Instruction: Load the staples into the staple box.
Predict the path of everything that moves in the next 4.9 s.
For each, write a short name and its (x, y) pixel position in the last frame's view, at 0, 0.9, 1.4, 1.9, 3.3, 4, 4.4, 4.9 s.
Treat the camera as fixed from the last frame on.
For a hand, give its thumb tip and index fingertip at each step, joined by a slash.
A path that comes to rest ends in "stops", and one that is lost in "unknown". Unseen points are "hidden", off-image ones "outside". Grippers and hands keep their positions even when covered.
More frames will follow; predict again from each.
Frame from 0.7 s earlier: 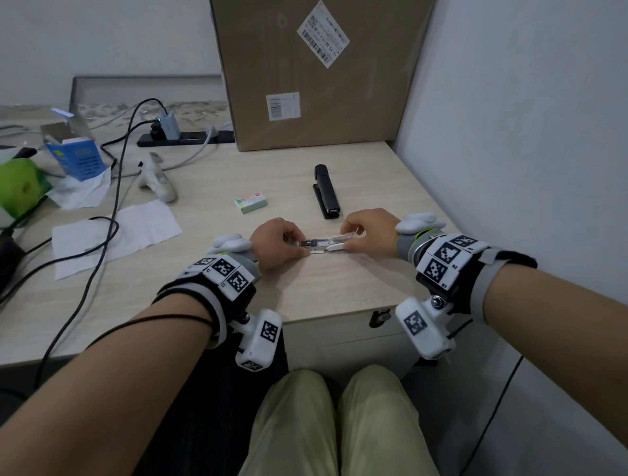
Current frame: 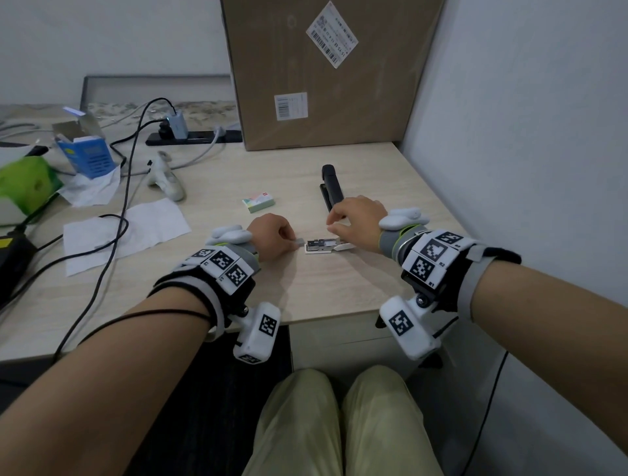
left hand: (304, 241)/(293, 241) (310, 241)/(307, 228) (314, 248)/(312, 245) (317, 249)/(310, 244) (311, 253)/(309, 246) (311, 253)/(305, 246) stops
right hand: (329, 223)/(327, 223) (320, 235)/(321, 234) (318, 240)/(316, 240) (319, 240)/(316, 240) (365, 250)/(363, 234) (314, 240)/(315, 234) (307, 244)/(309, 237) (307, 252)/(311, 245)

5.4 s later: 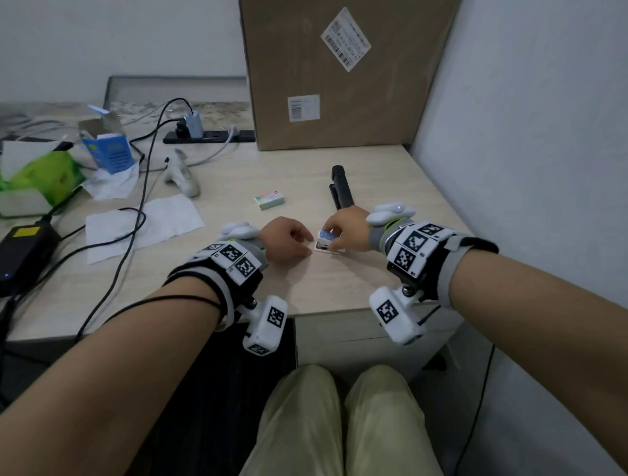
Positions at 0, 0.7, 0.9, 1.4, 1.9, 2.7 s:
small blue and white stapler: (328, 241) (379, 194) (371, 194) (378, 189) stops
black stapler: (341, 190) (341, 190) (343, 190) (355, 188) stops
small green and white staple box: (269, 200) (269, 200) (269, 200) (269, 200) (269, 200) (321, 197)
left hand: (310, 250)/(312, 241) (343, 189)/(337, 202) (349, 189)/(340, 196) (367, 186)/(358, 191) (294, 184)/(281, 173) (319, 210)/(317, 190)
right hand: (328, 245)/(331, 239) (368, 194)/(383, 193) (357, 193)/(379, 193) (365, 188)/(381, 196) (372, 170)/(379, 169) (362, 194)/(362, 174)

